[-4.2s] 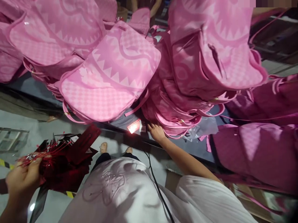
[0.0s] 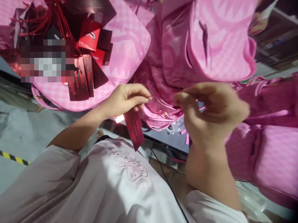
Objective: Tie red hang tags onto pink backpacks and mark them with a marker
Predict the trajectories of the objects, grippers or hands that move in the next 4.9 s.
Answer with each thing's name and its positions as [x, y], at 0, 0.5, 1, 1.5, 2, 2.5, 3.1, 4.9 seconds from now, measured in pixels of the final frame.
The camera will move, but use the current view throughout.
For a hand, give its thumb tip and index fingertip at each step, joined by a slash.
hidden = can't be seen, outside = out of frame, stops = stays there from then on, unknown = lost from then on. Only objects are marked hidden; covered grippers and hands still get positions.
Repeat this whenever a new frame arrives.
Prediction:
red hang tag with cord: [134, 128] [102, 136] [103, 128] [107, 129] [111, 129] [115, 129] [120, 123] [130, 121]
left hand: [147, 99]/[148, 100] [103, 123]/[105, 126] [107, 118]/[108, 120] [109, 124]/[109, 126] [112, 126]/[112, 128] [112, 115]/[113, 117] [113, 109]/[114, 110] [123, 125]/[126, 126]

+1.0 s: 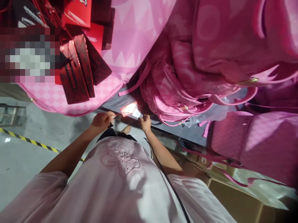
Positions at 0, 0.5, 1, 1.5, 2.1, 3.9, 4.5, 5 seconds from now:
red hang tag with cord: [111, 125] [115, 125] [119, 125] [123, 126] [129, 118] [140, 115] [147, 118] [141, 119]
left hand: [113, 116]/[115, 118] [116, 123]/[116, 124] [120, 124]/[119, 126] [118, 112]/[120, 113] [120, 103]/[121, 104] [132, 121]/[136, 121] [145, 115]/[149, 115] [143, 115]/[147, 111]
right hand: [140, 117]/[143, 114] [139, 108]/[140, 109] [140, 108]/[141, 111] [141, 109]/[142, 112] [135, 121]/[135, 123] [155, 118]/[159, 115] [155, 118]/[154, 116] [153, 119]/[156, 121]

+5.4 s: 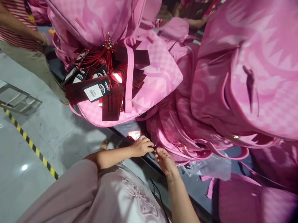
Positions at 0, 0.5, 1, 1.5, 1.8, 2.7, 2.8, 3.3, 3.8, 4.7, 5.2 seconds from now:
red hang tag with cord: [146, 147] [152, 149] [148, 147] [150, 152] [150, 151] hidden hidden hidden hidden hidden hidden
left hand: [152, 150]/[152, 151] [155, 144]/[156, 146] [148, 141]/[151, 141] [151, 146]/[154, 148] [155, 145]/[157, 146] [154, 150]/[153, 149] [154, 150]/[153, 150] [156, 150]/[153, 150] [153, 149]/[154, 147] stops

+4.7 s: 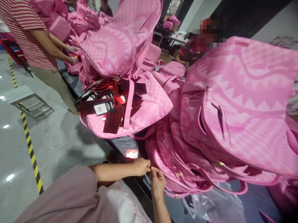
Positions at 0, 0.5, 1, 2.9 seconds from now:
left hand: [149, 170]/[148, 169] [150, 171]/[149, 169] [150, 170]/[149, 169] [123, 81]/[115, 68]

